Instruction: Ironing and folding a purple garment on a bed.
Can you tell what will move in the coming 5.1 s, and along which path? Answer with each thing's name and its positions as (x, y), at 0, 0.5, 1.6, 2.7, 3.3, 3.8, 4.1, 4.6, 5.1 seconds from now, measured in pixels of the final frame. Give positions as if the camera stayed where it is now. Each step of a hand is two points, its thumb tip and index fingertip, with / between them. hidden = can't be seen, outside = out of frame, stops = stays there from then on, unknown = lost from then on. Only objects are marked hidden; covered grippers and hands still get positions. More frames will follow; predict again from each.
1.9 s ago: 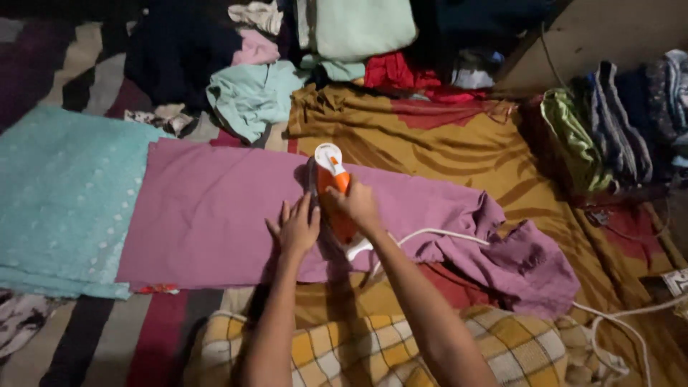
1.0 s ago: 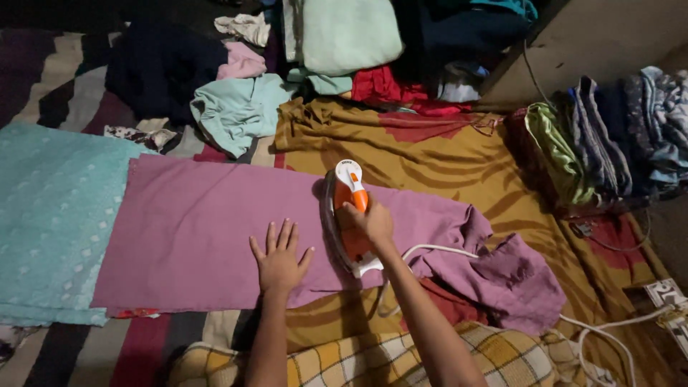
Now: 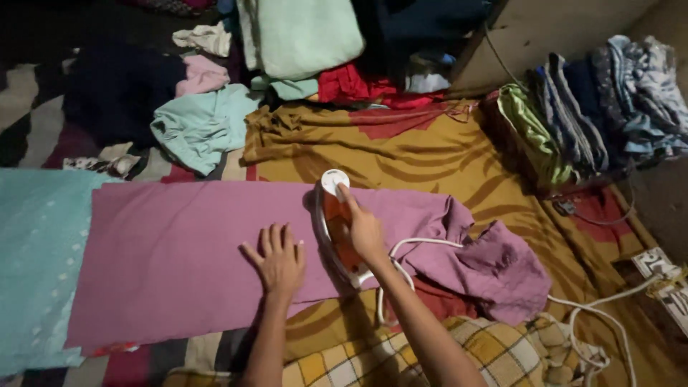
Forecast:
orange and white iron: (341, 230) (355, 230) (368, 224) (375, 232) (382, 239) (365, 233) (386, 256) (389, 206) (390, 237)
left hand: (300, 245)/(287, 228) (310, 247)/(301, 223) (331, 245)/(316, 224) (329, 248)/(316, 226) (328, 246)/(316, 224) (324, 245)/(310, 225) (328, 248)/(315, 226) (323, 248)/(310, 226) (323, 244)/(311, 222)
right hand: (347, 226)/(342, 186) (362, 225)/(360, 187) (374, 219)/(373, 183) (383, 229)/(382, 189) (390, 235)/(393, 196) (376, 224)/(373, 188) (398, 254)/(401, 212) (392, 200)/(405, 165) (405, 231)/(410, 194)

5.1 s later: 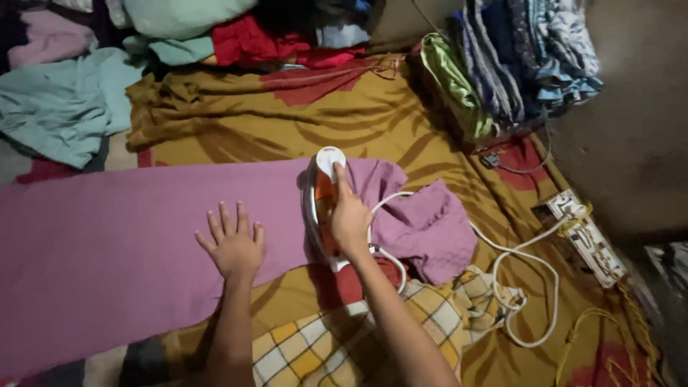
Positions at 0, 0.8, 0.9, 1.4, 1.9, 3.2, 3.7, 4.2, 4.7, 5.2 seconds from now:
orange and white iron: (327, 210) (336, 208) (335, 201) (336, 202) (334, 181) (348, 215) (361, 178) (362, 212) (363, 186) (371, 197)
left hand: (259, 225)/(241, 203) (262, 222)/(244, 198) (262, 222)/(243, 198) (272, 227)/(246, 205) stops
right hand: (342, 201)/(343, 162) (347, 198)/(351, 156) (343, 190)/(349, 151) (347, 198)/(349, 156) (345, 175)/(346, 132) (359, 214)/(360, 170) (377, 167)/(379, 131) (374, 212)/(377, 171) (373, 182)/(379, 142) (379, 191)/(394, 169)

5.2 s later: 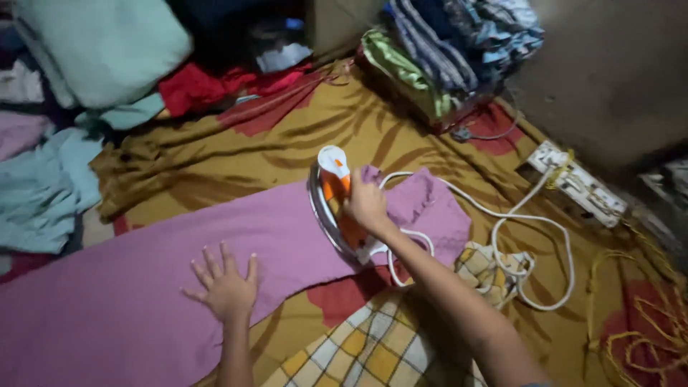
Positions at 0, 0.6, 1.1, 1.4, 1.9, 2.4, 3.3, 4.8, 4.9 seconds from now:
orange and white iron: (340, 205) (347, 201) (342, 198) (338, 196) (333, 183) (366, 224) (353, 203) (366, 216) (364, 211)
left hand: (252, 260)/(220, 244) (286, 243)/(274, 211) (315, 230)/(300, 207) (315, 227)/(298, 204) (320, 225)/(298, 203) (320, 225)/(301, 201) stops
right hand: (347, 197)/(355, 172) (347, 188)/(359, 177) (340, 183)/(353, 173) (339, 184)/(350, 172) (337, 173)/(345, 160) (366, 211)/(374, 189) (357, 191)/(367, 174) (375, 211)/(363, 172) (375, 202)/(360, 165)

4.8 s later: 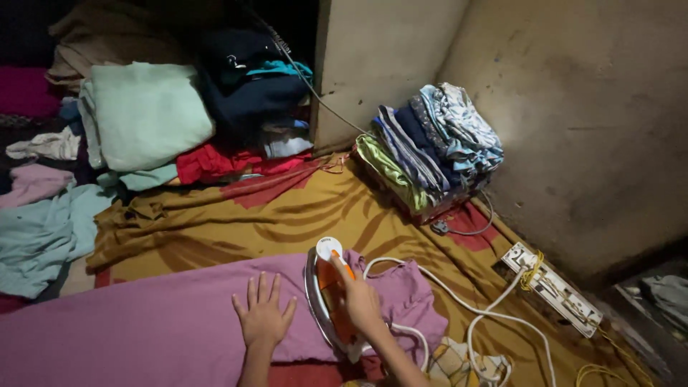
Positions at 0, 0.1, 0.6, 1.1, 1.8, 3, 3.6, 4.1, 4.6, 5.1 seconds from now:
orange and white iron: (335, 299) (334, 293) (323, 273) (333, 300) (331, 286) (331, 290) (335, 295) (330, 284) (338, 297) (337, 290)
right hand: (345, 294)/(336, 255) (346, 285)/(333, 248) (328, 268)/(322, 228) (343, 297)/(334, 253) (342, 284)/(332, 242) (337, 283)/(331, 246) (348, 295)/(334, 251) (339, 281)/(330, 240) (350, 295)/(337, 253) (347, 288)/(334, 250)

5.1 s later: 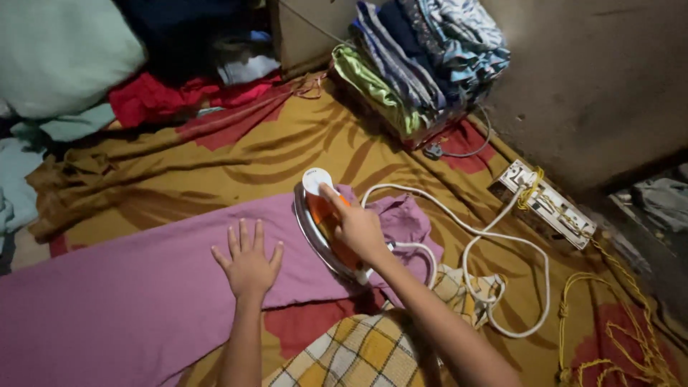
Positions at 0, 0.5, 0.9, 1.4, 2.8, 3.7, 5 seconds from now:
orange and white iron: (330, 227) (328, 228) (339, 246) (312, 202) (331, 215) (311, 224) (276, 270)
left hand: (279, 245)/(257, 220) (276, 244)/(254, 220) (277, 245)/(256, 219) (275, 245)/(253, 220) (278, 249)/(262, 215) (227, 271)/(205, 243) (219, 274)/(195, 248)
right hand: (341, 223)/(324, 184) (342, 225)/(324, 182) (352, 244)/(336, 199) (321, 200)/(309, 155) (342, 212)/(328, 169) (325, 217)/(307, 175) (289, 268)/(266, 219)

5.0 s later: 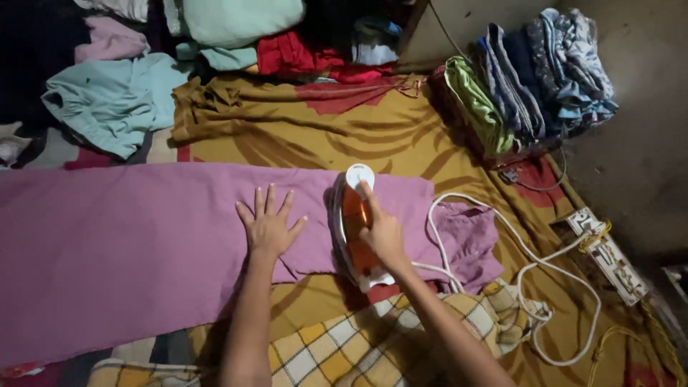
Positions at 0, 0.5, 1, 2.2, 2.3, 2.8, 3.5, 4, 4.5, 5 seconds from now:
orange and white iron: (359, 228) (359, 227) (342, 233) (325, 198) (322, 206) (307, 225) (286, 234) (258, 231) (245, 228) (230, 242)
left hand: (304, 218)/(290, 191) (298, 223)/(281, 192) (282, 228)/(264, 192) (265, 227)/(249, 195) (267, 229)/(249, 194) (260, 227)/(245, 199) (243, 224)/(237, 200) (230, 221)/(225, 207) (211, 222)/(209, 199) (191, 245)/(183, 214)
right hand: (369, 230)/(366, 182) (368, 225)/(365, 181) (351, 236)/(342, 187) (331, 198)/(328, 150) (329, 206)/(325, 158) (315, 225)/(307, 176) (293, 236)/(287, 182) (259, 231)/(258, 179) (253, 229)/(243, 175) (235, 246)/(226, 190)

